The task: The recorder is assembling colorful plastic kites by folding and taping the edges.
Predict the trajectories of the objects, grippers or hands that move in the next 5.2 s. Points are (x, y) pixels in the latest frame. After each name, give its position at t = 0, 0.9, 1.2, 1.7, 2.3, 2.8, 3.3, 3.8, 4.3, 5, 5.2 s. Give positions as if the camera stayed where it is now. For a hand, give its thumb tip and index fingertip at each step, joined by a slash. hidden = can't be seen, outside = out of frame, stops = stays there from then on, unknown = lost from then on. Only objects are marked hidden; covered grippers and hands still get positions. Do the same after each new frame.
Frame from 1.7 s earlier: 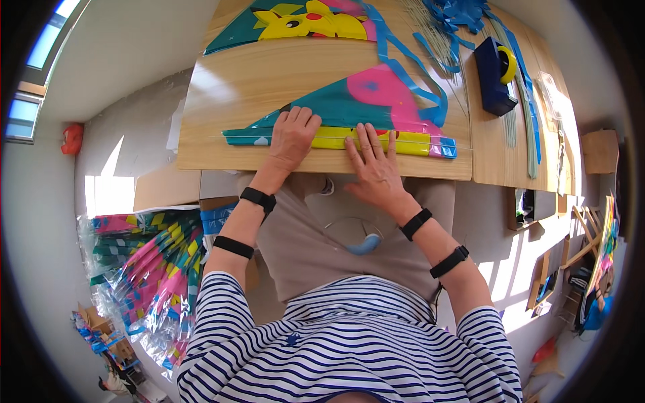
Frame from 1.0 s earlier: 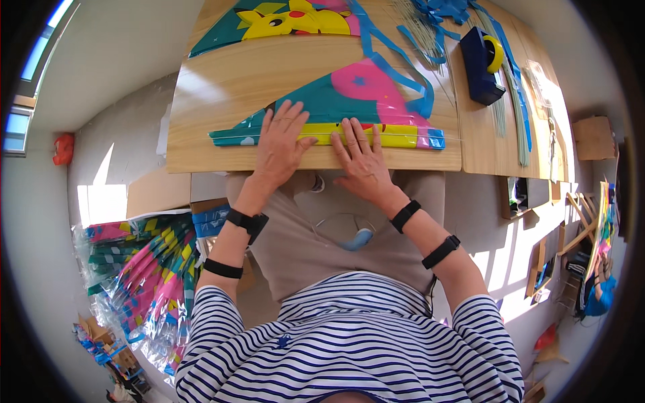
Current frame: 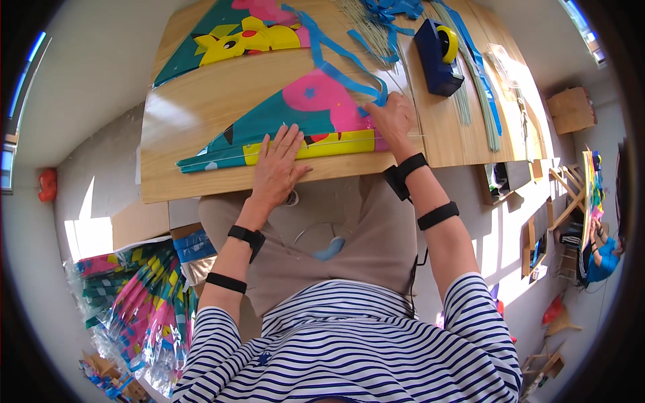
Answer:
long blue plastic ribbon tail: (353, 79) (416, 90) (412, 91) (421, 79) (426, 83) (431, 83) (426, 74) (438, 80) (467, 87) (299, 91) (278, 113)
right hand: (369, 106)/(386, 103) (489, 77)/(502, 76) (399, 111)/(403, 116) (387, 93)/(392, 98) (398, 99)/(405, 108) (414, 90)/(422, 105) (414, 73)/(415, 75) (456, 58)/(450, 54) (522, 67)/(518, 64) (212, 85)/(216, 83) (199, 152)/(203, 144)

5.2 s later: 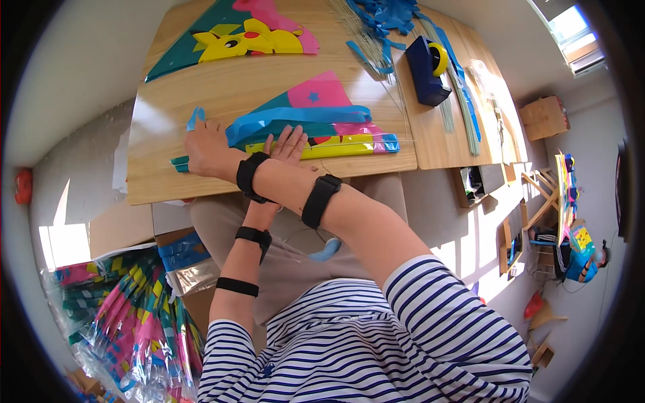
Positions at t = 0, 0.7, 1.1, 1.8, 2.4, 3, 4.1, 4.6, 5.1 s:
long blue plastic ribbon tail: (277, 115) (267, 130) (267, 130) (284, 124) (285, 127) (285, 126) (285, 129) (280, 130) (277, 132)
right hand: (193, 152)/(197, 143) (323, 153)/(331, 121) (304, 164)/(315, 128) unknown

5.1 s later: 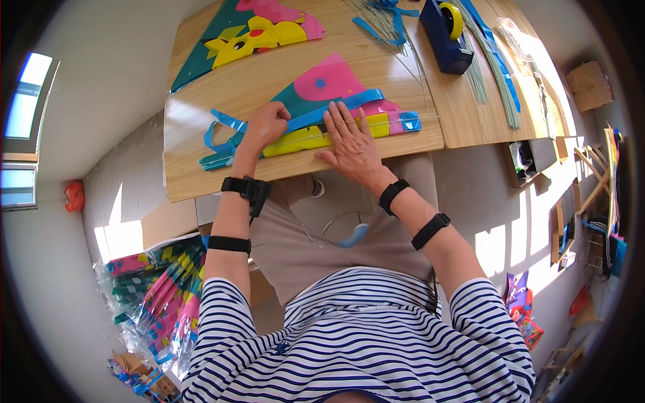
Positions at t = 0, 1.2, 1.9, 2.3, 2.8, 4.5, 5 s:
long blue plastic ribbon tail: (294, 122) (282, 130) (268, 139) (263, 141) (264, 140) (278, 137) (273, 139)
left hand: (283, 126)/(284, 120) (250, 137)/(246, 148) (208, 172)/(207, 170) (197, 178)/(196, 178) (194, 178)/(191, 179) (191, 187)/(192, 182) (189, 186)/(189, 182)

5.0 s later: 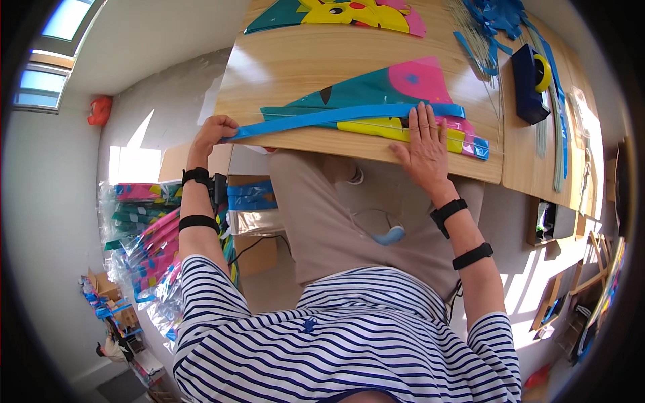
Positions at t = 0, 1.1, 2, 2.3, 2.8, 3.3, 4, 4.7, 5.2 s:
long blue plastic ribbon tail: (338, 114) (342, 113) (344, 113) (346, 111) (345, 111) (346, 110) (344, 108) (396, 106) (397, 106)
left hand: (235, 131)/(236, 127) (244, 132)/(239, 133) (240, 130)/(238, 127) (242, 128)/(238, 125) (247, 126)/(241, 119) (245, 128)/(241, 126) (240, 102)/(240, 95) (390, 95)/(390, 88) (402, 97)/(394, 98)

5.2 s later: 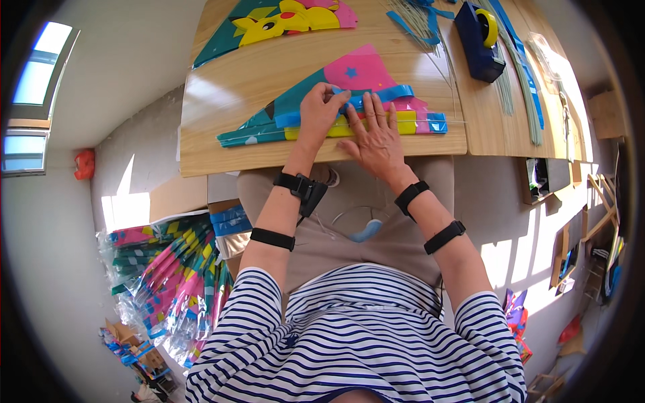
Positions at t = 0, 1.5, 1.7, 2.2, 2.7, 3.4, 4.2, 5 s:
left hand: (344, 93)/(338, 96) (348, 102)/(343, 96) (351, 104)/(346, 96) (348, 101)/(346, 96) (339, 114)/(338, 109) (284, 118)/(285, 118) (284, 119)/(287, 124) (284, 113)/(283, 110)
right hand: (342, 141)/(352, 105) (344, 140)/(367, 96) (347, 140)/(365, 95) (346, 142)/(348, 103) (346, 141)/(359, 100) unknown

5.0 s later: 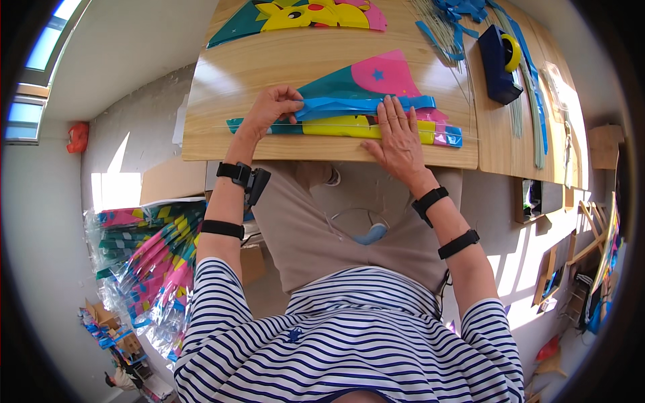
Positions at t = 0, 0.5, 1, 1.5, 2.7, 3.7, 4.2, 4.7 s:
left hand: (302, 105)/(301, 103) (301, 101)/(300, 100) (302, 98)/(299, 97) (298, 97)/(294, 96) (309, 134)/(308, 114) (304, 106)/(298, 106) (299, 103)/(293, 94) (349, 143)/(346, 106)

